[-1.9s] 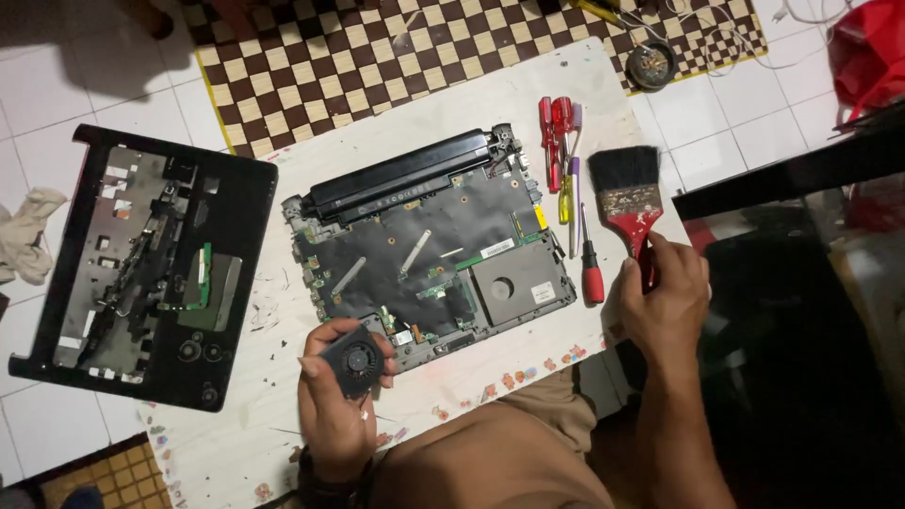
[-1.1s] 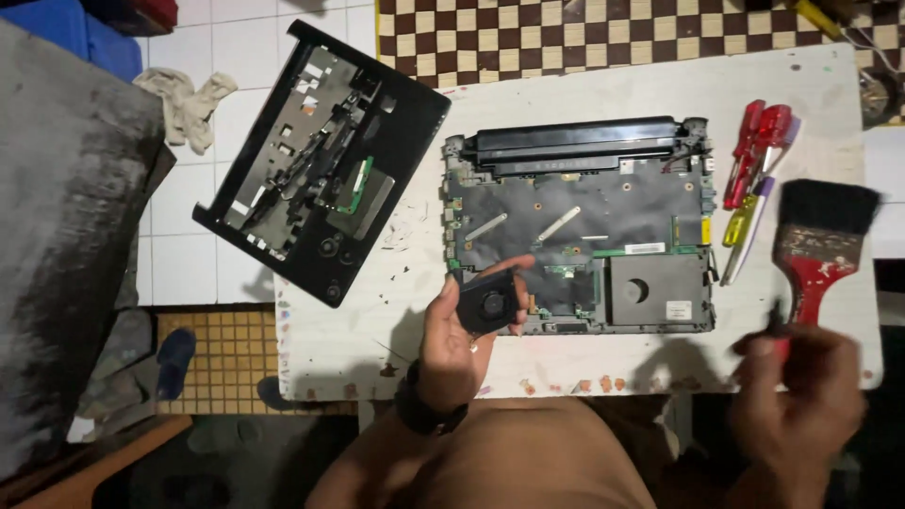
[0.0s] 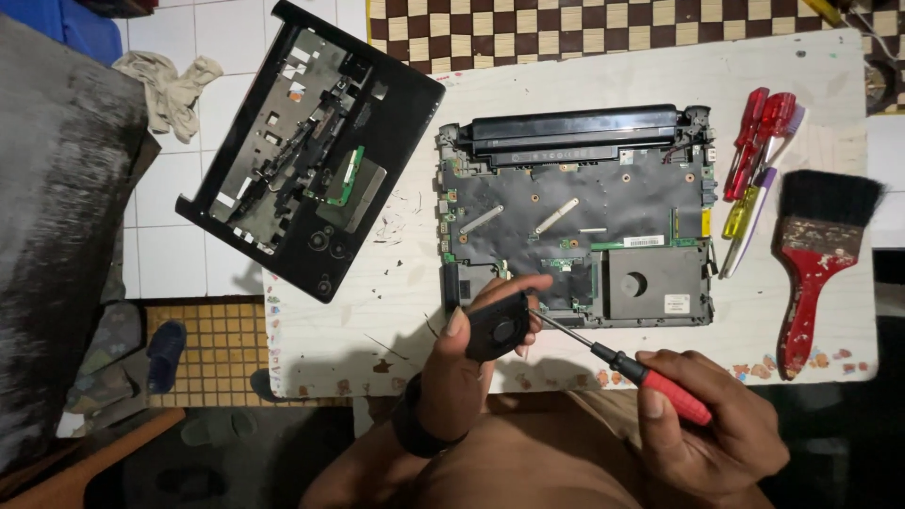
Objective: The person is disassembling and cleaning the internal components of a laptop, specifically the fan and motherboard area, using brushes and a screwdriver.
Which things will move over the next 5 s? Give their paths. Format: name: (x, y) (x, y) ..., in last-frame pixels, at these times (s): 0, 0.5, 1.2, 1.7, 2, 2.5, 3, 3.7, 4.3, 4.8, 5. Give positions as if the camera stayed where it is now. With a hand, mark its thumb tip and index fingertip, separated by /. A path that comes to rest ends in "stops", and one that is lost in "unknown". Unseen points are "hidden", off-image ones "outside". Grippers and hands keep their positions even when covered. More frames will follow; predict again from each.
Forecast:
black laptop cooling fan: (498, 328) (494, 324) (492, 323) (493, 323) (495, 325) (500, 321) (501, 318) stops
screwdriver with red and black handle: (626, 368) (615, 365) (616, 365) (610, 365) (608, 364) (609, 360) (606, 348) (603, 336) (599, 327) (597, 332) (605, 329)
left hand: (458, 320)/(547, 284) (455, 315)/(543, 280) (453, 300)/(543, 283) (454, 305)/(542, 282) (459, 317)/(541, 285) (468, 330)/(537, 280) (467, 313)/(537, 274) (464, 297)/(533, 268) (462, 296)/(527, 267) (459, 299)/(525, 264) (469, 311)/(531, 266)
right hand: (656, 382)/(656, 353) (640, 381)/(646, 354) (639, 398)/(649, 367) (625, 391)/(633, 361) (625, 390)/(627, 361) (637, 387)/(645, 365) (641, 377)/(646, 349) (644, 363)/(658, 323) (663, 374)/(643, 308) (635, 354)/(649, 327) (689, 386)/(668, 310)

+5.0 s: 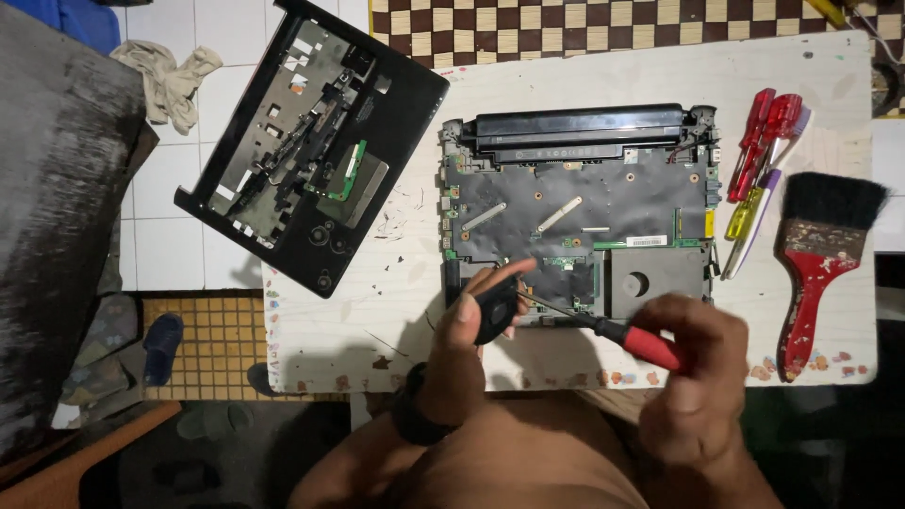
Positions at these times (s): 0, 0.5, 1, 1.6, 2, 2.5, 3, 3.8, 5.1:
black laptop cooling fan: (495, 311) (488, 305) (502, 318) (473, 288) (476, 288) (475, 293) (478, 294) (484, 289) (497, 288)
screwdriver with red and black handle: (605, 328) (596, 322) (569, 328) (586, 367) (558, 375) (556, 376) (558, 377) (551, 375) (574, 369)
left hand: (469, 309)/(531, 264) (459, 296)/(524, 259) (453, 307)/(545, 273) (439, 281)/(504, 243) (440, 293)/(517, 241) (446, 298)/(520, 249) (452, 304)/(523, 250) (465, 299)/(518, 248) (479, 294)/(534, 248)
right hand: (689, 387)/(668, 310) (652, 330)/(645, 303) (626, 327)/(614, 315) (607, 394)/(597, 357) (583, 399)/(573, 369) (581, 395)/(572, 368) (576, 394)/(569, 367) (561, 391)/(562, 354) (587, 392)/(631, 367)

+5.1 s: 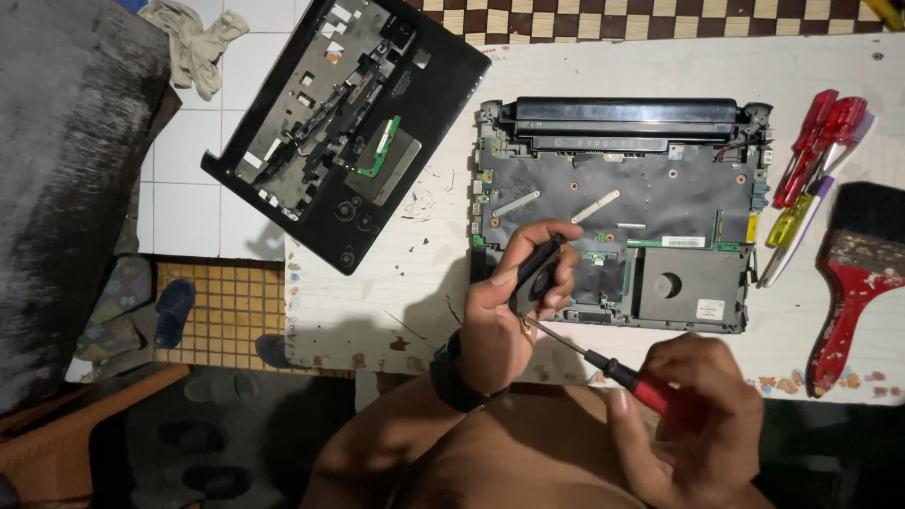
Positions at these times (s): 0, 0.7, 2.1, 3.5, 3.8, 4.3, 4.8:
screwdriver with red and black handle: (608, 366) (616, 361) (606, 349) (597, 357) (594, 355) (595, 347) (600, 350)
left hand: (518, 282)/(575, 238) (522, 279)/(575, 235) (514, 273)/(568, 232) (514, 276)/(567, 232) (508, 267)/(562, 221) (506, 271)/(562, 228) (504, 260)/(564, 225)
right hand: (619, 391)/(670, 369) (645, 385)/(687, 353) (670, 371)/(648, 334) (645, 368)/(633, 338) (597, 377)/(616, 355) (610, 353)/(623, 329) (593, 369)/(604, 335)

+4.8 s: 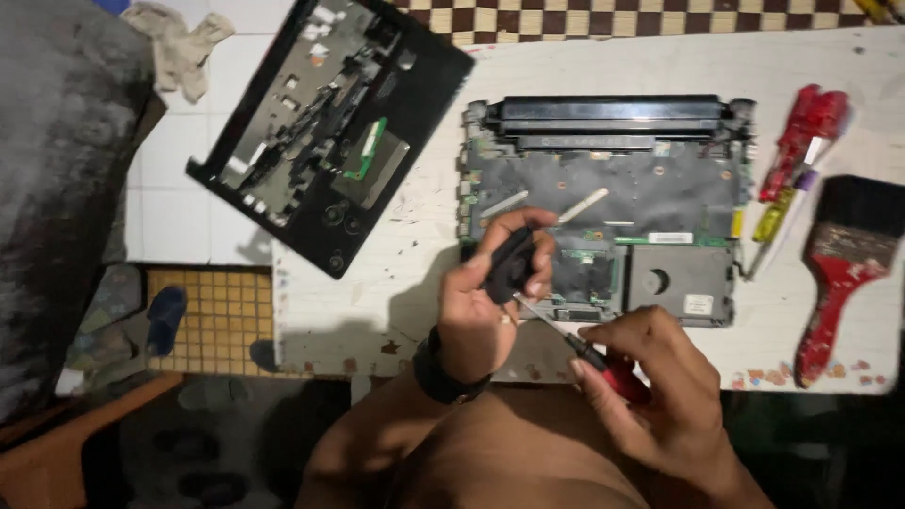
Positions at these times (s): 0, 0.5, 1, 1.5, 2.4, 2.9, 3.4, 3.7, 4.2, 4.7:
black laptop cooling fan: (509, 266) (569, 283) (565, 287) (560, 283) (545, 285) (545, 287) (557, 284) (584, 301) (577, 299) (558, 305)
screwdriver with red and black handle: (583, 349) (648, 326) (639, 314) (842, 253) hidden hidden (800, 254) stops
yellow-handled screwdriver: (781, 199) (781, 199) (781, 199) (781, 199) (781, 202) (773, 208) (715, 314) (661, 334) (651, 351) (671, 442)
left hand: (487, 261)/(548, 224) (536, 264)/(598, 243) (546, 273)/(580, 246) (539, 280)/(559, 250) (520, 274)/(546, 259) (518, 274)/(546, 261) (526, 264)/(568, 244) (553, 282)/(606, 269) (549, 284)/(594, 274) (516, 315)/(604, 278)
right hand: (579, 367)/(589, 334) (633, 331)/(631, 317) (616, 316)/(620, 289) (815, 256)/(840, 239) (750, 219)/(784, 213) (757, 234)/(782, 251) (725, 359)/(731, 349) (683, 373)/(695, 353) (667, 383)/(681, 365) outside/(719, 444)

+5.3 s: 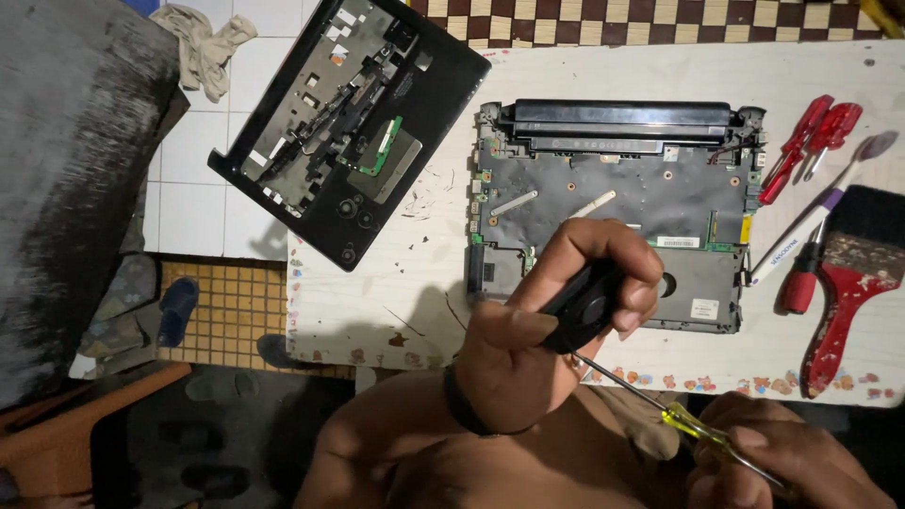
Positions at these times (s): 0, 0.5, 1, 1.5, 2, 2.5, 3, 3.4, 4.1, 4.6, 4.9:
black laptop cooling fan: (581, 307) (576, 301) (572, 301) (575, 300) (575, 301) (576, 297) (576, 292) (542, 276) (522, 280) (530, 286) (523, 281)
yellow-handled screwdriver: (674, 416) (672, 407) (675, 411) (671, 407) (663, 403) (653, 402) (642, 387) (860, 261) (797, 211) (790, 205) (790, 205)
white and purple toothbrush: (824, 206) (824, 206) (824, 206) (824, 206) (824, 206) (824, 206) (824, 206) (824, 206) (824, 206) (826, 210) (885, 230)
left hand: (550, 324)/(636, 272) (545, 314)/(633, 268) (538, 313)/(628, 267) (548, 315)/(631, 269) (549, 315)/(629, 270) (557, 311)/(631, 267) (557, 315)/(618, 259) (521, 273)/(557, 226) (488, 266)/(534, 236) (492, 267)/(540, 244) (479, 247)/(548, 238)
right hand: (727, 489)/(729, 421) (739, 442)/(717, 418) (742, 451)/(728, 425) (745, 438)/(724, 418) (723, 438)/(707, 416) (712, 439)/(674, 407) (667, 457)/(663, 399) (874, 285)/(893, 264) (782, 210)/(808, 198) (802, 226)/(808, 242) (862, 248)/(869, 268)

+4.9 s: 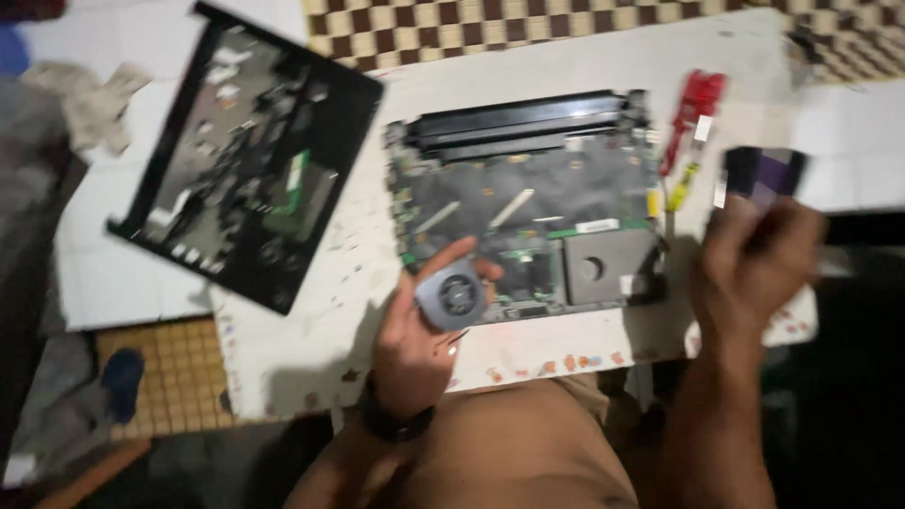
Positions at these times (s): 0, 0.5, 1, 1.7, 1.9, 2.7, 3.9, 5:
black laptop cooling fan: (452, 296) (450, 286) (454, 287) (442, 276) (435, 271) (452, 285) (448, 295) (468, 269)
white and purple toothbrush: (765, 184) (531, 344) (529, 323) (515, 329) (544, 323) (538, 338) (565, 300) (564, 298)
left hand: (402, 272)/(470, 248) (406, 271)/(474, 237) (412, 267)/(479, 234) (393, 264)/(452, 226) (381, 262)/(441, 229) (414, 257)/(450, 261) (427, 261)/(457, 257) (453, 275)/(453, 261)
right hand: (749, 204)/(759, 220) (557, 363)/(543, 350) (551, 347)/(544, 342) (537, 346)/(529, 327) (561, 339)/(552, 319) (555, 351)/(542, 332) (577, 311)/(564, 292) (579, 313)/(565, 297)

